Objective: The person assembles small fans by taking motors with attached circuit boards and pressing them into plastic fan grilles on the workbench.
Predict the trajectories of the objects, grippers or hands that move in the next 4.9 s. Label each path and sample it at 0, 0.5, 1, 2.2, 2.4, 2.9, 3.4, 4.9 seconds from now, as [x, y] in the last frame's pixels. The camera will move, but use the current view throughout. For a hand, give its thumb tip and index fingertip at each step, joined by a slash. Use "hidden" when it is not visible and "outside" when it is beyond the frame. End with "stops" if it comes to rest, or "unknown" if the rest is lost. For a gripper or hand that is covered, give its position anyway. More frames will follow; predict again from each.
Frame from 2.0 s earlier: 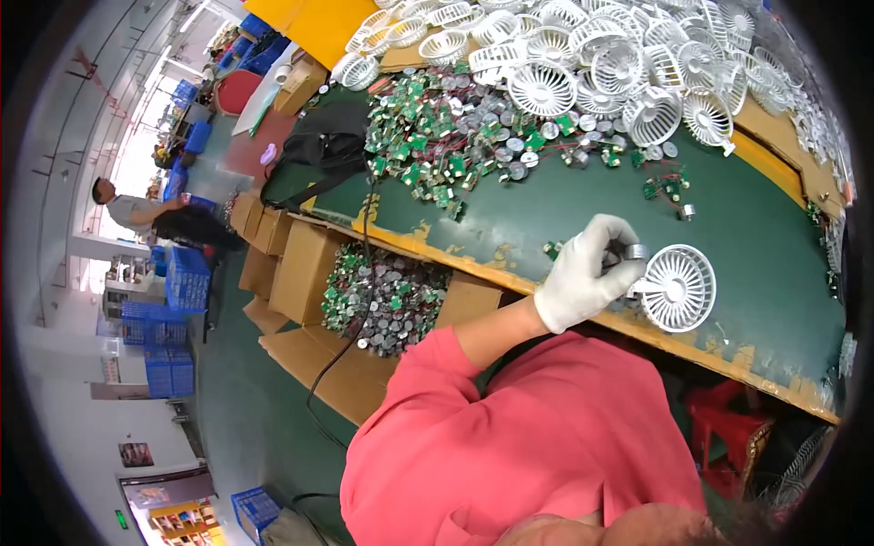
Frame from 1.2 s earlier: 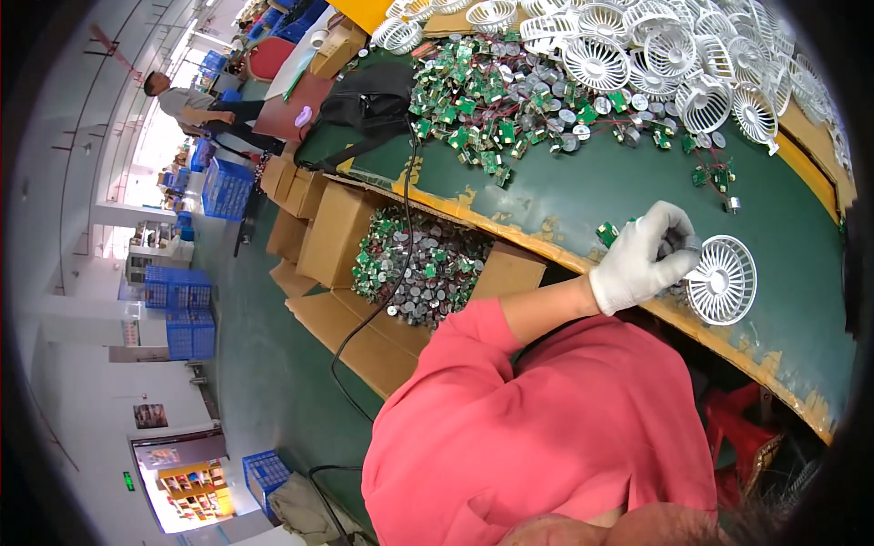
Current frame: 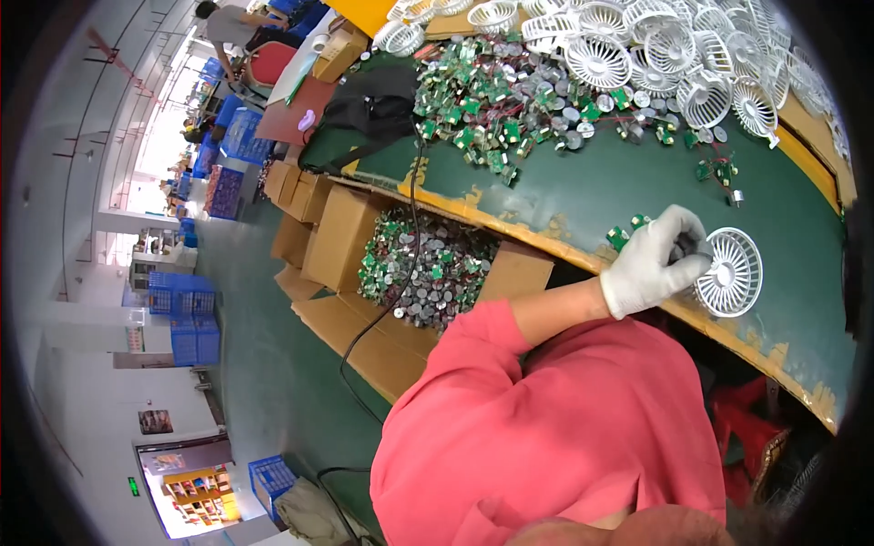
white plastic fan grille: [728, 272] [728, 272] [728, 272] [718, 264] [715, 265] [753, 260] hidden hidden
small motor with circuit board: [696, 248] [703, 246] [675, 253] hidden hidden hidden hidden hidden
white plastic fan grille: [754, 109] [754, 109] [754, 109] [754, 109] [754, 109] [754, 109] [754, 109] [754, 285]
small motor with circuit board: [735, 197] [735, 197] [735, 197] [735, 197] [735, 197] [735, 197] hidden [702, 178]
left hand: [701, 264]/[694, 235] [710, 264]/[702, 234] [680, 268]/[675, 246] [670, 277]/[692, 260] [670, 278]/[691, 261] [681, 267]/[694, 239] [716, 205]/[723, 186] [716, 186]/[707, 161]
right hand: [763, 277]/[771, 255] [788, 273]/[799, 253] [790, 369]/[810, 337] [703, 285]/[711, 259] [702, 285]/[708, 258] [722, 304]/[741, 272] [800, 216]/[808, 183] [693, 313]/[716, 286]

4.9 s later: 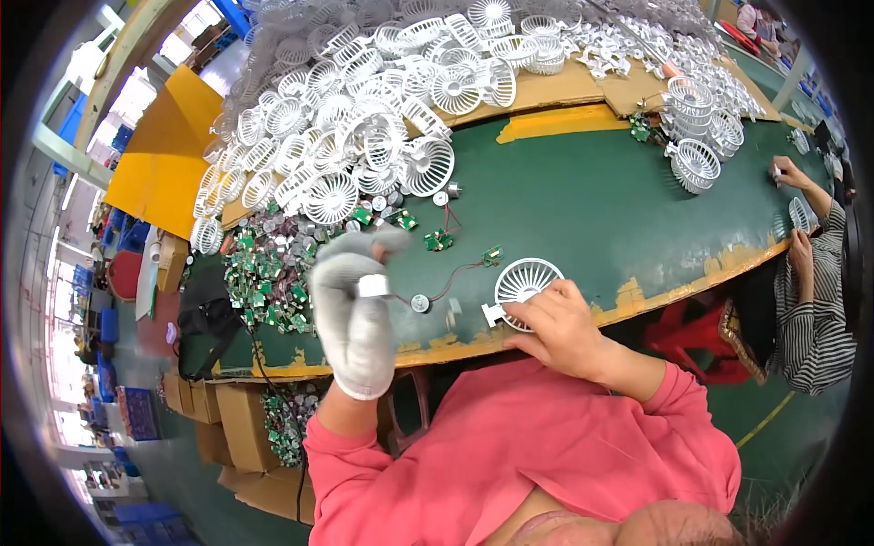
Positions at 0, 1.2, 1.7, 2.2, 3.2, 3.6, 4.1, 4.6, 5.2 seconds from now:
white plastic fan grille: [527, 291] [521, 296] [520, 302] [521, 308] [521, 308] hidden hidden hidden hidden
white plastic fan grille: [425, 165] [425, 165] [425, 165] [429, 167] [533, 269] [527, 296] [520, 291] stops
small motor with circuit board: [421, 303] [421, 303] hidden hidden [345, 306] [467, 332] hidden hidden hidden
left hand: [373, 289]/[375, 265] [508, 332]/[506, 317] [438, 315]/[438, 294] [436, 308]/[445, 285] [340, 314]/[352, 281] [468, 336]/[458, 297] [516, 338]/[502, 286] [504, 335]/[503, 311] [480, 298]/[471, 266]
right hand: [508, 341]/[509, 310] [535, 315]/[529, 294] [522, 283]/[515, 270] [450, 174]/[442, 167] [555, 245]/[547, 243] [544, 285]/[535, 269] [534, 304]/[524, 282] [528, 315]/[535, 297] [520, 302]/[524, 278]

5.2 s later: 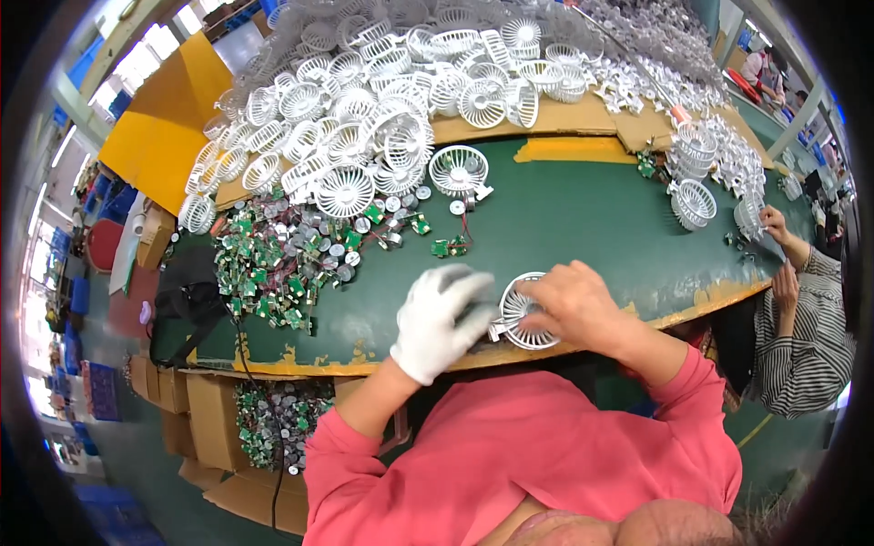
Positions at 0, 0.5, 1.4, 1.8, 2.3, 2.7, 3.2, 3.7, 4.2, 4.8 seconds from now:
white plastic fan grille: [457, 169] [458, 171] [590, 195] [550, 303] [543, 309] [543, 309] [534, 310] [536, 309] [547, 301] [698, 215]
small motor with circuit board: hidden hidden hidden [410, 208] [535, 310] [548, 345] hidden hidden hidden hidden
left hand: [491, 311]/[486, 279] [432, 214]/[427, 211] [412, 216]/[413, 215] [410, 217]/[417, 216] [459, 309]/[480, 310] [507, 370]/[503, 294] [511, 346]/[512, 320] [501, 339]/[509, 320] [497, 333]/[505, 313] [529, 230]/[542, 195]
right hand: [527, 319]/[533, 296] [502, 185]/[485, 165] [613, 194]/[605, 198] [514, 344]/[532, 330] [524, 327]/[517, 295] [539, 377]/[535, 334] [540, 325]/[536, 304] [538, 329]/[537, 303] [525, 351]/[529, 311] [678, 235]/[691, 217]

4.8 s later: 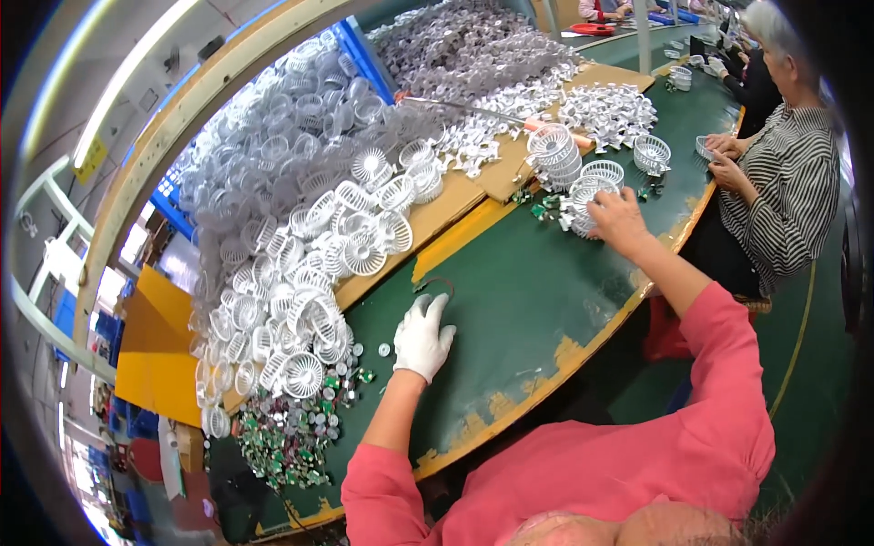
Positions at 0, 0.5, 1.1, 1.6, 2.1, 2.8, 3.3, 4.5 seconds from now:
white plastic fan grille: [590, 207] [617, 155] [605, 156] hidden hidden hidden hidden hidden
small motor with circuit board: [443, 310] [451, 314] [447, 426] [414, 414] [418, 408] [430, 419] [427, 417] hidden
white plastic fan grille: hidden hidden hidden hidden hidden [468, 380] [468, 380] [462, 339]
white plastic fan grille: hidden hidden hidden hidden [469, 170] [469, 170] [466, 224] [480, 222]
left hand: [451, 331]/[443, 299] [455, 324]/[454, 307] [446, 426]/[458, 408] [430, 428]/[432, 404] [431, 422]/[436, 403] [440, 433]/[447, 415] [440, 430]/[446, 411] [488, 375]/[485, 355]
right hand: [592, 234]/[591, 210] [613, 175]/[606, 157] [457, 238]/[447, 216] [376, 163]/[393, 143] [375, 235]/[381, 225] [427, 180]/[428, 171] [381, 161]/[393, 163] [554, 395]/[547, 392]

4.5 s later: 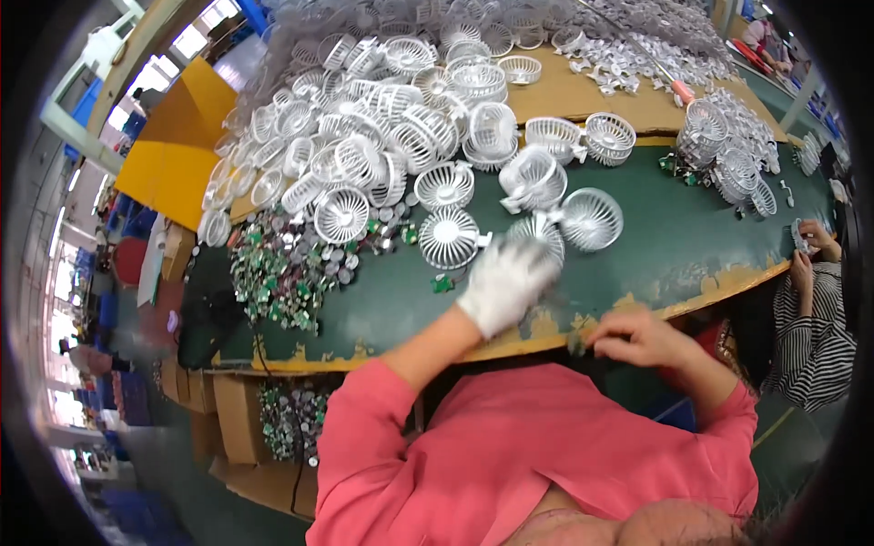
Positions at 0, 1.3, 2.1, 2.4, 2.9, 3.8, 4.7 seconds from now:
small motor with circuit board: hidden hidden [458, 316] [460, 320] [482, 341] hidden hidden
white plastic fan grille: [537, 239] [527, 252] [571, 249] [558, 267] [505, 311] [506, 315] [500, 321]
left hand: [544, 290]/[553, 268] [523, 417]/[534, 398] [456, 311]/[467, 302] [459, 317]/[470, 307] [480, 341]/[473, 299] [488, 345]/[492, 323] [440, 307]/[436, 297]
right hand: [598, 347]/[591, 340] [543, 284]/[547, 239] [605, 241]/[604, 219] [582, 252]/[583, 241] [511, 327]/[504, 299] [521, 328]/[517, 314] [434, 274]/[428, 217]

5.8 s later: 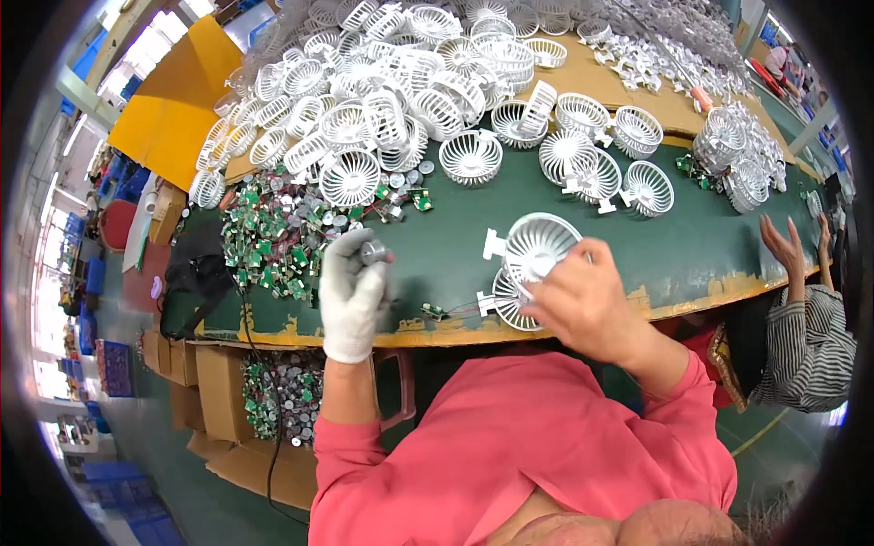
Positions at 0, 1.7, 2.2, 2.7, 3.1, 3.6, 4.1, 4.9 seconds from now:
white plastic fan grille: [542, 254] [534, 289] [530, 287] [530, 287] [530, 287] [530, 287] [530, 287] hidden
white plastic fan grille: [567, 156] [567, 156] [567, 156] [560, 155] [597, 170] [592, 242] [615, 210] [532, 278]
white plastic fan grille: [594, 176] [594, 176] [594, 176] [604, 167] [609, 162] [568, 163] stops
small motor with circuit board: hidden hidden hidden [389, 209] [434, 246] [403, 240] [369, 232] hidden
left hand: [380, 264]/[370, 234] [502, 323]/[511, 296] [421, 267]/[414, 241] [385, 203]/[384, 201] [416, 230]/[413, 228] [408, 262]/[412, 235] [378, 238]/[365, 230] [510, 333]/[518, 310]
right hand: [529, 305]/[533, 288] [542, 301]/[539, 290] [555, 261]/[545, 220] [546, 184]/[566, 130] [618, 174]/[595, 164] [617, 245]/[597, 232] [616, 253]/[622, 242] [513, 335]/[507, 296]

